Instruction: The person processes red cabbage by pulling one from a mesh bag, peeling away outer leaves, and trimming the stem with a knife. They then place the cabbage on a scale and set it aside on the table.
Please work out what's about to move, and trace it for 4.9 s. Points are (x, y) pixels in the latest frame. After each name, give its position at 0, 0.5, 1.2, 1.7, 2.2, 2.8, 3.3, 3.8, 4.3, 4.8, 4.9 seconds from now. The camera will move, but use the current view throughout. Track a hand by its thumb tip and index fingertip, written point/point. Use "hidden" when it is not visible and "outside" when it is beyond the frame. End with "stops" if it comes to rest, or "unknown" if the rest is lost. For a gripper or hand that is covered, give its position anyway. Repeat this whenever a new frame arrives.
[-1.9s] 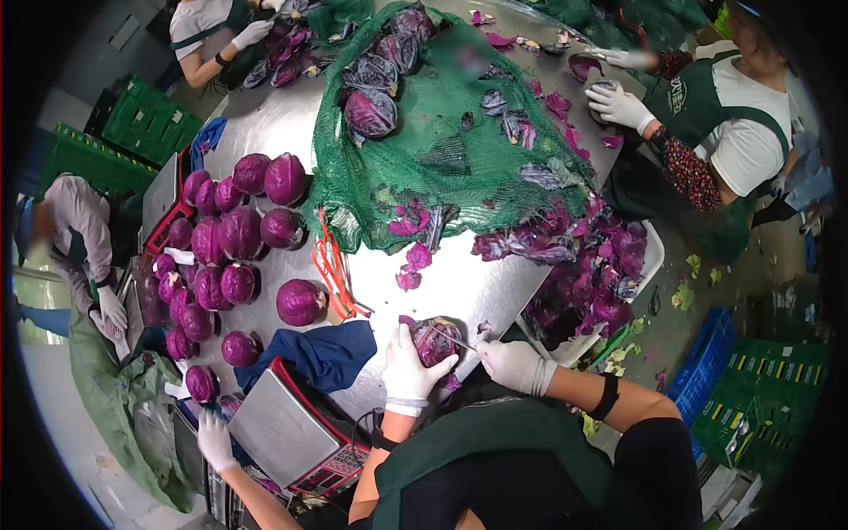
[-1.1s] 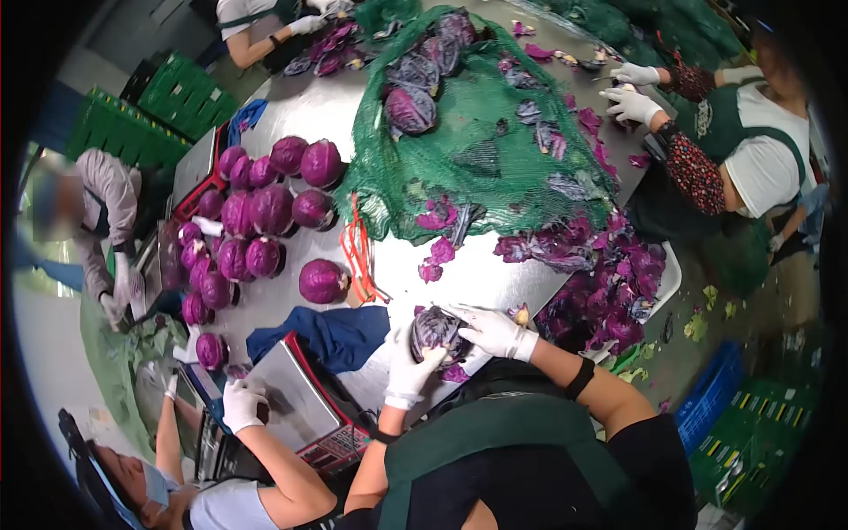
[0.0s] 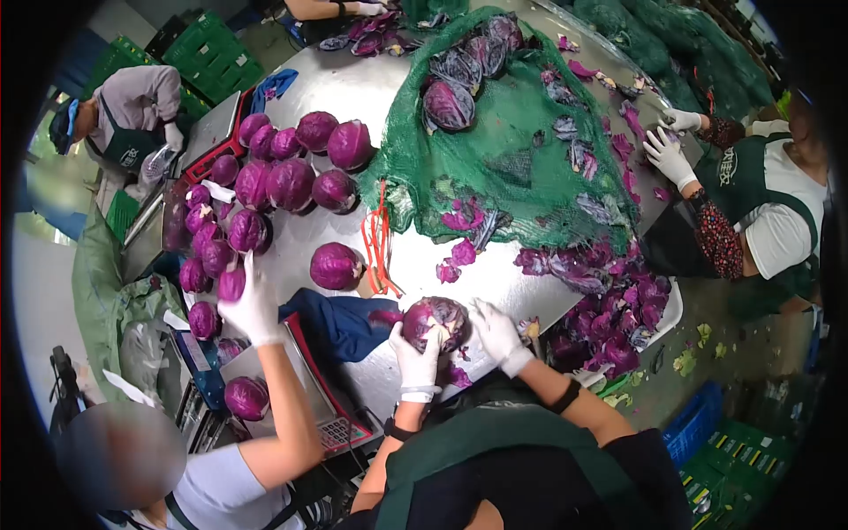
red cabbage: (435, 325) (420, 341) (424, 353) (422, 346) (443, 335) (446, 329) (452, 328) (451, 329) (446, 336) stops
knife with wooden handle: hidden (504, 298) hidden hidden hidden hidden (491, 280) (480, 296) (467, 314) (452, 333) (451, 337)
left hand: (437, 331)/(398, 323) (408, 358)/(394, 340) (434, 380)/(395, 332) (424, 361)/(395, 326) (445, 343)/(409, 316) (441, 329)/(413, 307) (443, 326)/(418, 303) (468, 360)/(428, 314) (449, 369)/(423, 317) (455, 356)/(426, 309) (454, 356)/(427, 310)
right hand: (467, 322)/(473, 292) (498, 293)/(491, 291) (453, 334)/(456, 301) (446, 318)/(446, 308) (456, 331)/(457, 296) (481, 314)/(483, 284) (489, 295)/(484, 290) (474, 322)/(469, 288) (463, 336)/(466, 312) (453, 346)/(450, 298) (456, 348)/(448, 299)

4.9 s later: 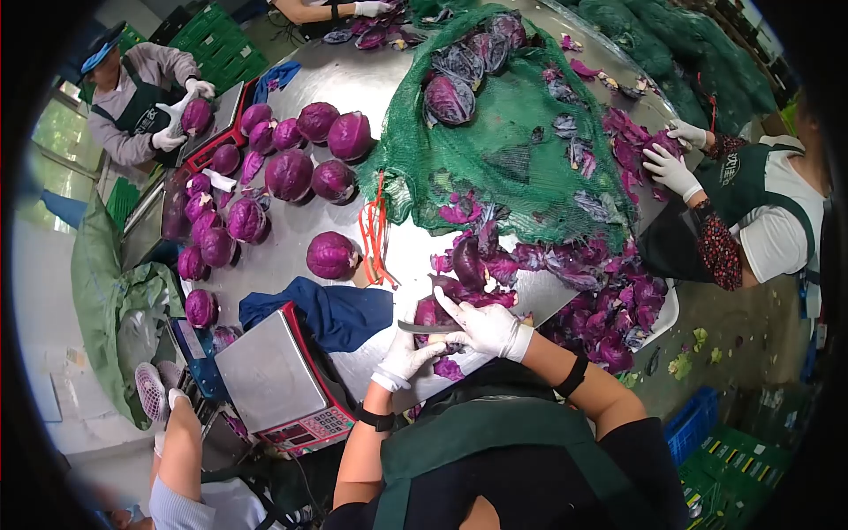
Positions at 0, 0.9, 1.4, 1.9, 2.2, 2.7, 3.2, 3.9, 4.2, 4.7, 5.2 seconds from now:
red cabbage: (436, 322) (433, 330) (442, 335) (407, 344) (413, 339) (419, 333) (442, 317) (428, 309) (434, 309) (436, 320) (431, 315)
knife with wooden handle: (444, 329) hidden hidden hidden (426, 339) (438, 331) (450, 323) (444, 307) (442, 312) (438, 322) (439, 322)
left hand: (446, 348)/(421, 301) (438, 360)/(417, 316) (453, 364)/(422, 316) (417, 360)/(391, 318) (416, 349)/(393, 315) (388, 327)/(408, 322) (464, 339)/(424, 291) (436, 310)/(406, 290) (436, 308)/(408, 294) (448, 335)/(414, 297) (436, 329)/(411, 292)
right hand: (449, 340)/(442, 290) (444, 343)/(450, 325) (448, 297)/(453, 289) (457, 290)/(471, 287) (433, 362)/(432, 312) (466, 298)/(473, 272) (455, 329)/(461, 284) (452, 313)/(457, 274) (469, 280)/(465, 272) (448, 322)/(446, 285) (443, 329)/(443, 283)

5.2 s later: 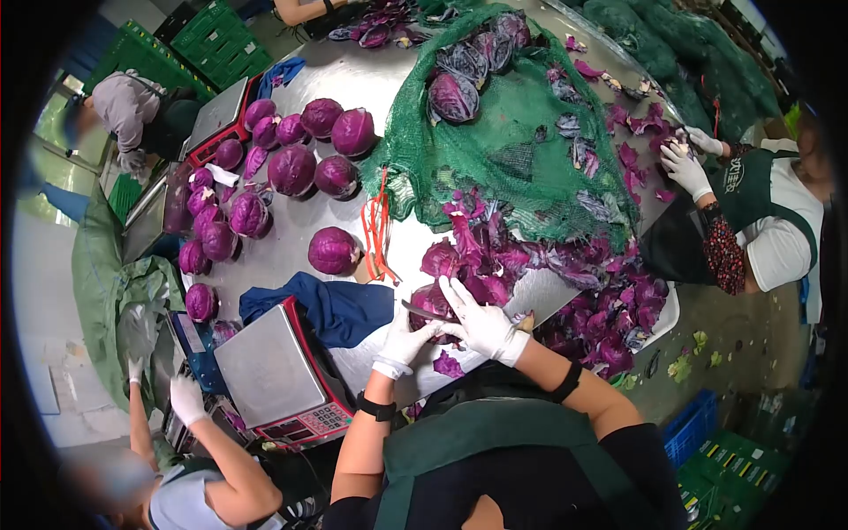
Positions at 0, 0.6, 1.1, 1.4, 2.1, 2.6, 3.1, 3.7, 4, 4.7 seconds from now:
red cabbage: (432, 311) (432, 324) (421, 337) (426, 332) (414, 355) (450, 319) (459, 312) (454, 314) (461, 319) (454, 335)
knife with wooden handle: (440, 318) (489, 263) (455, 296) (436, 315) (423, 294) hidden hidden (455, 311) (482, 276) hidden
pile of loose cabbage leaves: (482, 254) (482, 254) (482, 254) (482, 254) (482, 254) (482, 254) (482, 254) (482, 254) (482, 254) (529, 314)
left hand: (437, 326)/(413, 288) (431, 349)/(415, 301) (423, 339)/(397, 309) (436, 337)/(405, 304) (420, 379)/(386, 327) (423, 321)/(440, 321) (481, 339)/(446, 285) (474, 337)/(432, 291) (475, 344)/(435, 296) (460, 362)/(437, 307)
right hand: (444, 325)/(445, 279) (476, 278)/(476, 269) (443, 322)/(454, 293) (447, 322)/(452, 313) (428, 305)/(435, 300) (481, 310)/(481, 286) (472, 318)/(473, 285) (461, 321)/(469, 288) (484, 277)/(483, 281) (545, 271)/(540, 272)

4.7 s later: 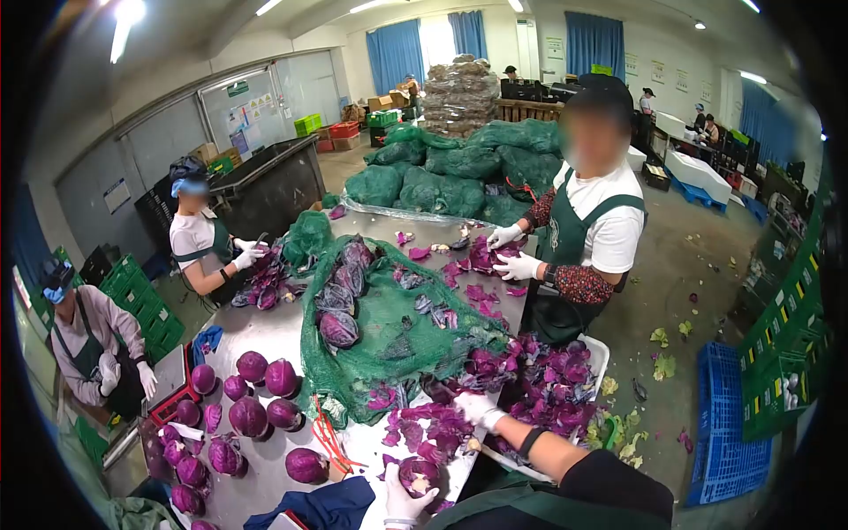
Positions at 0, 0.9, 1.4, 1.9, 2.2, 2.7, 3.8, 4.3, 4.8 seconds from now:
red cabbage: (419, 477) (406, 474) (431, 429) (424, 428) (432, 427) (427, 429) (436, 447) (438, 449) (424, 464)
knife with wooden handle: hidden hidden hidden (421, 430) (429, 393) hidden (441, 388) (436, 434) (437, 435)
pile of loose cabbage leaves: (440, 427) (487, 408) (549, 380) stops
left hand: (436, 492)/(394, 466) (422, 486)/(384, 476) (446, 436)/(404, 425) (442, 436)/(406, 417) (451, 444)/(409, 415) (438, 440)/(402, 428) (452, 467)/(419, 435) (452, 462)/(420, 432) (444, 479)/(398, 456)
right hand: (454, 404)/(453, 407) (414, 413)/(407, 400) (483, 386)/(476, 382) (432, 430)/(420, 417) (433, 393)/(437, 402) (444, 437)/(437, 414) (442, 406)/(438, 386) (454, 438)/(452, 430) (433, 423)/(430, 411)

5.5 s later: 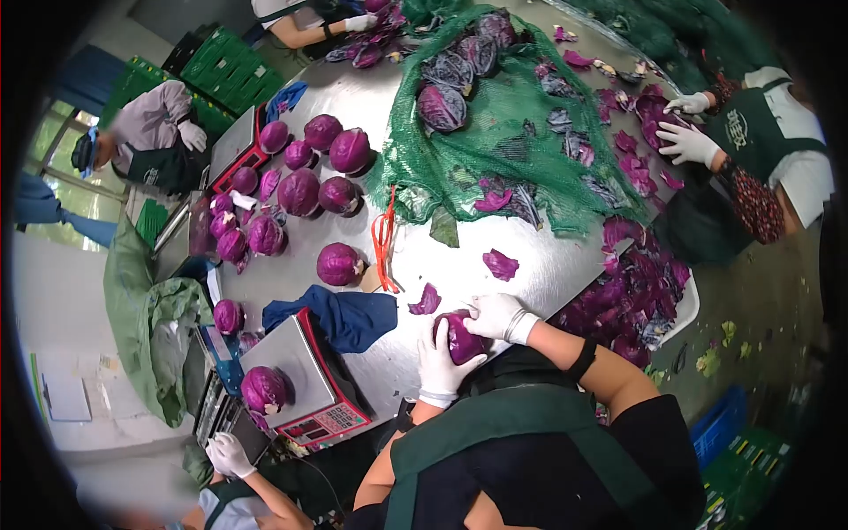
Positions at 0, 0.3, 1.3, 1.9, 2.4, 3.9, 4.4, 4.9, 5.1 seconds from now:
red cabbage: (461, 337) (462, 338) (364, 315) (407, 307) (426, 308) (311, 285) (264, 237) stops
knife with wooden handle: (496, 300) (496, 300) (382, 322) (448, 284) (469, 281) (495, 286) (483, 290) (464, 91) (435, 80)
trimmed red cabbage: (339, 264) (339, 264) (339, 264) (339, 264) (339, 264) (339, 264) (333, 263) (295, 253) (295, 253)
trimmed red cabbage: (339, 195) (339, 195) (339, 195) (339, 195) (339, 195) (339, 195) (339, 195) (331, 195) (307, 196)
left hand: (482, 357)/(444, 318) (476, 363)/(446, 316) (315, 322)/(356, 296) (366, 321)/(392, 290) (381, 314)/(411, 292) (273, 294)/(309, 269) (359, 266)/(336, 240) (354, 206)/(350, 181) (329, 199)/(324, 178)
right hand: (464, 322)/(477, 313) (492, 325)/(494, 324) (370, 347)/(369, 338) (426, 306)/(433, 298) (446, 298)/(449, 293) (481, 296)/(482, 297) (483, 315)/(478, 317) (458, 102)/(455, 97) (431, 91)/(433, 81)

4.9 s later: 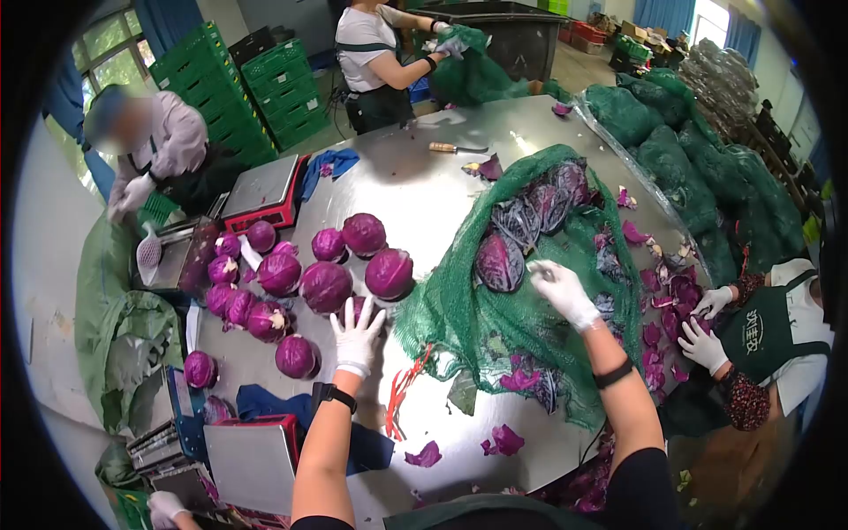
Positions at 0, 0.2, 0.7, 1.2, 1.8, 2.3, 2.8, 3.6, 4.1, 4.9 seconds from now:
knife with wooden handle: (541, 272) (507, 234) (549, 258) (586, 319) (483, 476) (522, 459) (552, 443) (478, 459) (461, 480) hidden
red cabbage with grey outer leaves: (501, 262) (498, 262) (512, 280) (524, 336) (487, 466) (476, 468) (453, 472) (446, 467) (434, 478) (428, 481)
trimmed red cabbage: (355, 314) (327, 299) (297, 286) stops
left hand: (378, 339)/(384, 313) (351, 316)/(354, 293) (497, 302)/(491, 269) (526, 367)/(502, 308) (493, 496)/(483, 451) (476, 493)/(463, 453) (451, 502)/(435, 456) (449, 495)/(425, 452) (437, 498)/(414, 465) (427, 498)/(405, 463)
right hand: (531, 283)/(528, 273) (500, 247)/(503, 232) (533, 276)/(534, 262) (561, 339)/(559, 318) (493, 479)/(503, 468) (484, 491)/(496, 483) (544, 457)/(551, 452) (478, 473)/(480, 461) (460, 499)/(459, 478) (482, 475)/(483, 459)

